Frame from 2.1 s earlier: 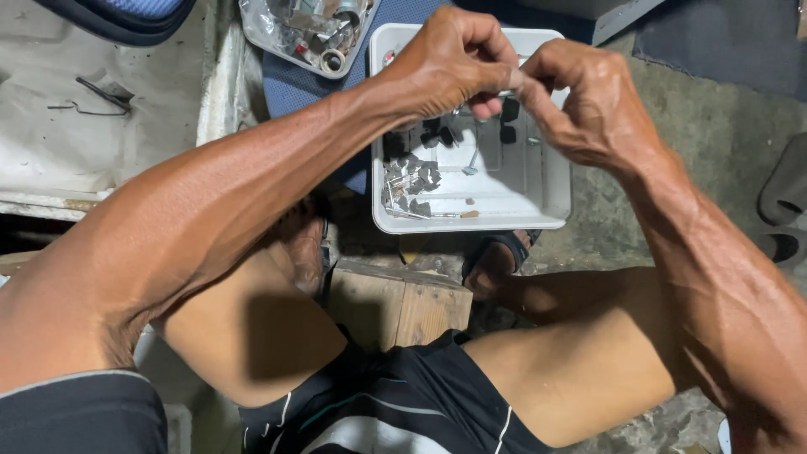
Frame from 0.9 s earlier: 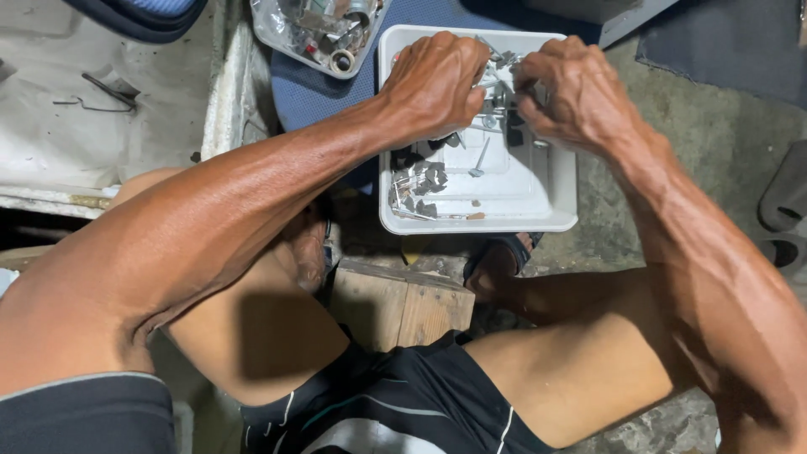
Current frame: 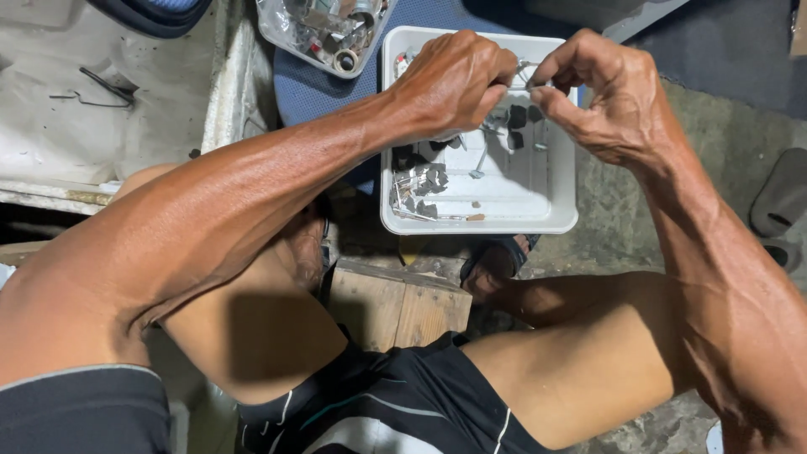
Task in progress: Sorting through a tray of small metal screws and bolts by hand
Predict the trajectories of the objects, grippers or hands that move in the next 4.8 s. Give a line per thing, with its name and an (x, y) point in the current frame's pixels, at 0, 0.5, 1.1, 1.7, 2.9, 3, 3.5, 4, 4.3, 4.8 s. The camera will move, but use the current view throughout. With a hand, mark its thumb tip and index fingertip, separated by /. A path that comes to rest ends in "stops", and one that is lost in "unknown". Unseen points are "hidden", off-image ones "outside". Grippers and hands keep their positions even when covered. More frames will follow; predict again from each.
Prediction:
silver metal screw: hidden hidden hidden (515, 66) (494, 64) (494, 69) (516, 58) (554, 53) (561, 57) (535, 82)
left hand: (497, 83)/(492, 95) (519, 98)/(505, 99) (454, 61)/(455, 91) (503, 60)/(501, 70) (480, 45)/(482, 58) (484, 52)/(476, 67) (501, 58)/(502, 52) (559, 56)/(531, 56) (576, 26)/(552, 36) (561, 51)/(536, 52)
right hand: (539, 90)/(543, 80) (535, 96)/(536, 105) (538, 104)/(534, 85) (530, 90)/(536, 59) (520, 89)/(507, 79) (506, 94)/(498, 86) (548, 62)/(537, 58) (570, 50)/(570, 37) (576, 41)/(613, 30) (564, 72)/(577, 73)

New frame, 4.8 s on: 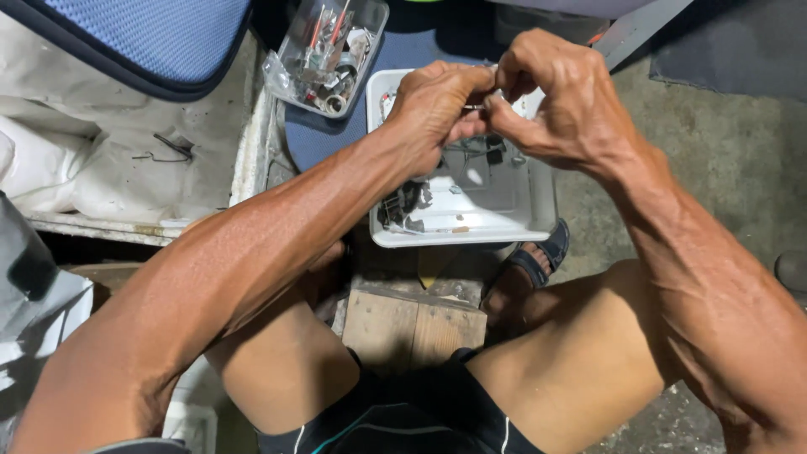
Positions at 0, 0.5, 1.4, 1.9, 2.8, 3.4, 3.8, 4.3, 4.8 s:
silver metal screw: (482, 103) (497, 113) hidden hidden hidden hidden hidden hidden hidden
silver metal screw: hidden hidden (467, 93) (482, 85) (468, 90) (481, 117) (500, 87) hidden hidden
left hand: (500, 75)/(485, 78) (468, 106)/(468, 104) (452, 97)/(446, 110) (461, 87)/(455, 92) (456, 93)/(451, 100) (483, 124)/(474, 126) (467, 114)/(453, 112) (465, 108)/(446, 109) (473, 90)/(467, 85)
right hand: (502, 92)/(513, 91) (518, 118)/(517, 123) (487, 100)/(482, 94) (494, 67)/(499, 68) (489, 84)/(489, 91) (491, 116)/(497, 110) (527, 89)/(516, 93) (509, 93)/(503, 84) (494, 85)/(499, 84)

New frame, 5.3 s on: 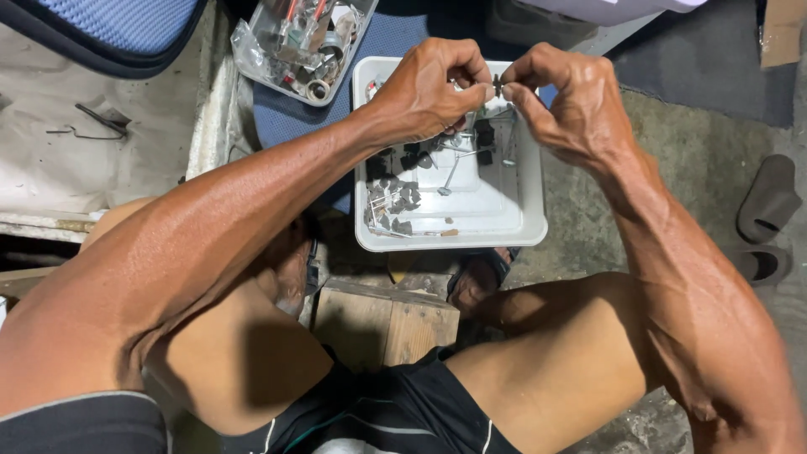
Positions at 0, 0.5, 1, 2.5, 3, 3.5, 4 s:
silver metal screw: (497, 86) (464, 99) (449, 83) (453, 85) (461, 102) (472, 107) (493, 128)
left hand: (494, 88)/(482, 94) (449, 114)/(445, 118) (431, 60)/(433, 77) (417, 97)/(421, 104) (448, 98)/(443, 103) (459, 112)/(479, 93) (395, 68)/(404, 80)
right hand: (512, 83)/(513, 86) (503, 114)/(501, 99) (462, 103)/(463, 95) (482, 129)/(477, 115) (465, 106)/(458, 97) (483, 109)/(486, 106) (521, 114)/(508, 116)

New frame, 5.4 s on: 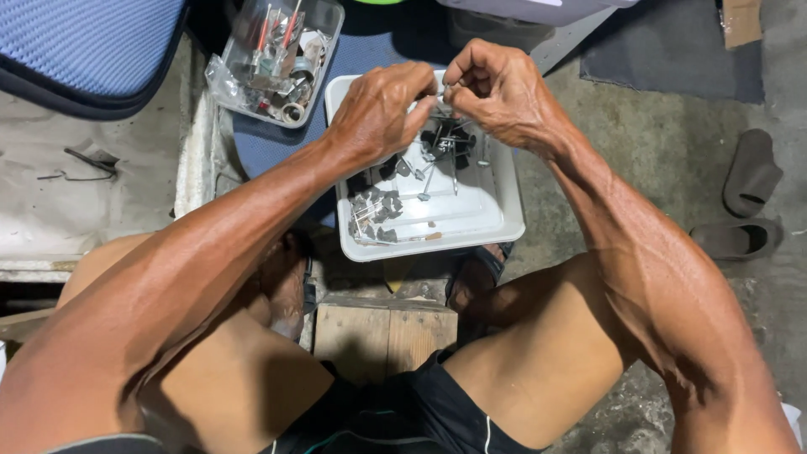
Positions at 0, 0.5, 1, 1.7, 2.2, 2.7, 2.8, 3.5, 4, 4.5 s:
silver metal screw: (441, 92) (435, 95) (432, 93) (466, 92) hidden hidden hidden hidden hidden hidden
silver metal screw: hidden hidden hidden hidden hidden (420, 94) (417, 92) (429, 103) (431, 89) (437, 84)
left hand: (432, 99)/(425, 97) (412, 102)/(407, 106) (418, 102)/(413, 101) (426, 124)/(415, 104) (383, 108)/(378, 104) (399, 106)/(410, 107) (398, 104)/(408, 103) (426, 105)/(430, 101) (425, 88)/(427, 75) (417, 93)/(417, 105)
right hand: (451, 90)/(451, 86) (454, 95)/(448, 92) (447, 89)/(452, 87) (486, 98)/(485, 99) (459, 125)/(461, 123) (442, 111)/(436, 99) (440, 104)/(435, 99) (458, 107)/(454, 84) (437, 100)/(440, 89) (443, 90)/(440, 87)

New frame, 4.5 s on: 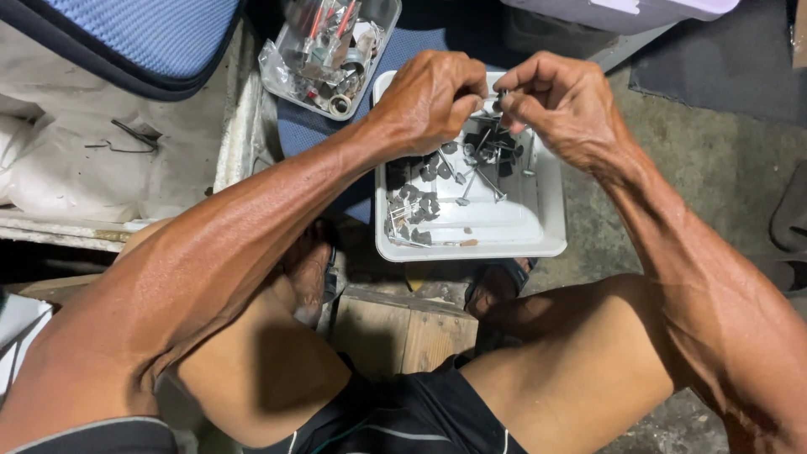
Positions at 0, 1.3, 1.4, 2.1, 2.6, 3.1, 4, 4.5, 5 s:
silver metal screw: hidden (465, 99) (462, 100) (489, 74) (499, 77) (521, 84) hidden hidden hidden
left hand: (473, 99)/(472, 111) (438, 103)/(434, 108) (441, 102)/(436, 109) (504, 68)/(491, 69) (498, 92)/(492, 94) (468, 120)/(470, 105) (446, 120)/(445, 114) (488, 67)/(487, 70) (496, 85)/(489, 81)
right hand: (503, 99)/(500, 95) (490, 119)/(491, 106) (485, 112)/(486, 102) (496, 85)/(501, 91) (516, 76)/(516, 76) (546, 71)/(540, 77) (495, 123)/(503, 122) (497, 96)/(500, 99) (511, 99)/(520, 109)

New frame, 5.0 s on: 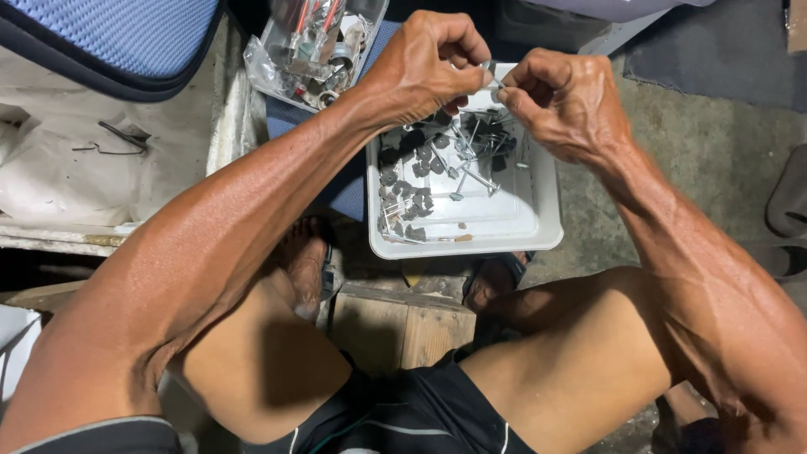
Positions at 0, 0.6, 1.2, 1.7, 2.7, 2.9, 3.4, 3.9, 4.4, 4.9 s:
silver metal screw: (493, 77) (492, 79) (446, 88) (470, 60) (498, 73) (499, 83) (499, 97) (502, 110) hidden hidden
left hand: (488, 76)/(480, 72) (494, 74)/(473, 86) (417, 84)/(415, 93) (465, 86)/(456, 101) (480, 87)/(477, 99) (481, 91)/(474, 104) (492, 101)/(493, 84) (426, 122)/(436, 107) (409, 135)/(406, 143) (389, 105)/(402, 118)
right hand: (503, 89)/(513, 100) (486, 90)/(493, 75) (470, 93)/(470, 90) (486, 59)/(492, 72) (513, 72)/(513, 61) (517, 86)/(522, 72) (496, 86)/(513, 87) (505, 99)/(519, 102) (475, 129)/(473, 123) (446, 127)/(445, 115)

